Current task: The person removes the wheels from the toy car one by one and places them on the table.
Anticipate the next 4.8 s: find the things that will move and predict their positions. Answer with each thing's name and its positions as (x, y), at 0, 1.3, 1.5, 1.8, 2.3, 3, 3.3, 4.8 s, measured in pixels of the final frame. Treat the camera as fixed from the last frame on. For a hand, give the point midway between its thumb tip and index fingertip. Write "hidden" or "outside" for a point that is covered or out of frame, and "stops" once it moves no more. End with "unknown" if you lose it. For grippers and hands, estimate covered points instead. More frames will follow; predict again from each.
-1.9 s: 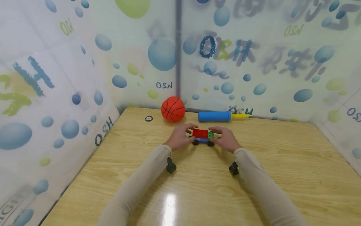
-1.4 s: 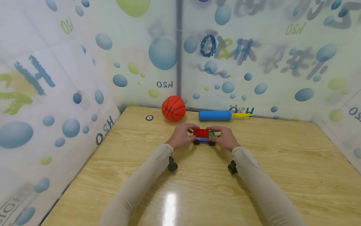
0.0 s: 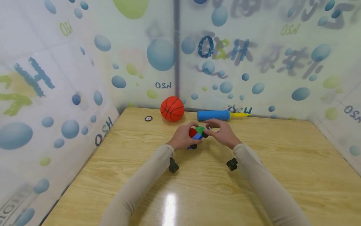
toy block car: (197, 134) (194, 135) (195, 134) (195, 135) (196, 135) (191, 133) stops
black toy wheel: (205, 134) (201, 127) (202, 126) (203, 128) (204, 128) (210, 125) (215, 134) hidden
black toy wheel: (193, 146) (199, 144) (199, 143) (200, 145) (201, 145) (196, 140) (195, 141) (199, 138)
left hand: (197, 133) (198, 127) (198, 125) (199, 127) (200, 127) (195, 123) (193, 123) (194, 135)
right hand: (201, 127) (196, 126) (197, 125) (198, 127) (201, 129) (205, 126) (211, 135) (201, 134)

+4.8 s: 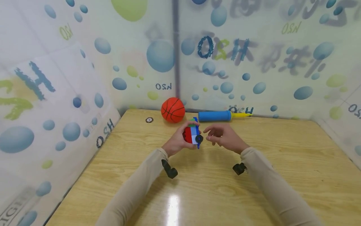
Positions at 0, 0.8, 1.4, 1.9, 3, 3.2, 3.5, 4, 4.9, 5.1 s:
black toy wheel: (199, 139) (201, 141) (201, 143) (213, 138) (224, 136) stops
left hand: (195, 135) (197, 139) (195, 139) (192, 136) (193, 136) (193, 136) (194, 136) (195, 136) (190, 127) (191, 127)
right hand: (202, 135) (195, 141) (195, 146) (209, 140) (220, 137) (220, 136) (220, 137) (215, 130) (192, 133) (192, 132)

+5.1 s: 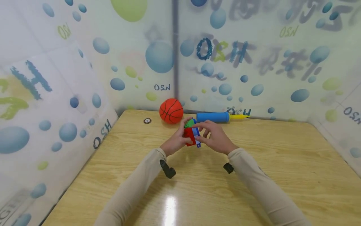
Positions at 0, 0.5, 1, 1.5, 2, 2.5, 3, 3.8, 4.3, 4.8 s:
toy block car: (192, 133) (195, 133) (197, 134) (203, 134) (203, 136) (205, 140) (208, 140) (207, 142) (216, 134) (226, 131)
black toy wheel: hidden hidden (190, 123) (194, 125) (194, 125) (201, 128) (200, 129) (199, 131) (199, 125) (203, 135)
black toy wheel: hidden hidden (191, 137) (196, 141) (197, 142) (196, 145) (202, 147) (200, 150) (209, 141) (219, 137)
left hand: (190, 128) (194, 129) (195, 129) (197, 130) (194, 126) (198, 129) (199, 129) (202, 130) (198, 123) (202, 135)
right hand: (191, 134) (190, 133) (189, 131) (196, 126) (197, 125) (198, 126) (198, 129) (196, 131) (207, 124) (218, 120)

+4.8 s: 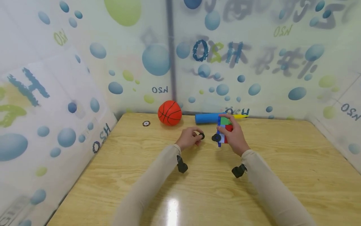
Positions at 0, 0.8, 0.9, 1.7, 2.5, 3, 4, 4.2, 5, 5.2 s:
toy block car: (224, 131) (224, 132) (225, 132) (219, 132) (215, 133) (213, 134) (217, 132) (221, 131) stops
black toy wheel: (217, 137) (217, 138) (217, 138) (212, 138) (209, 141) (206, 142) (201, 138) (201, 136) (199, 140) (198, 140)
left hand: (200, 136) (204, 134) (204, 132) (208, 136) (211, 143) (209, 142) (203, 136) (199, 134) (196, 139) (196, 138)
right hand: (215, 120) (215, 121) (215, 121) (212, 120) (210, 121) (207, 122) (212, 120) (215, 119) (217, 121) (217, 121)

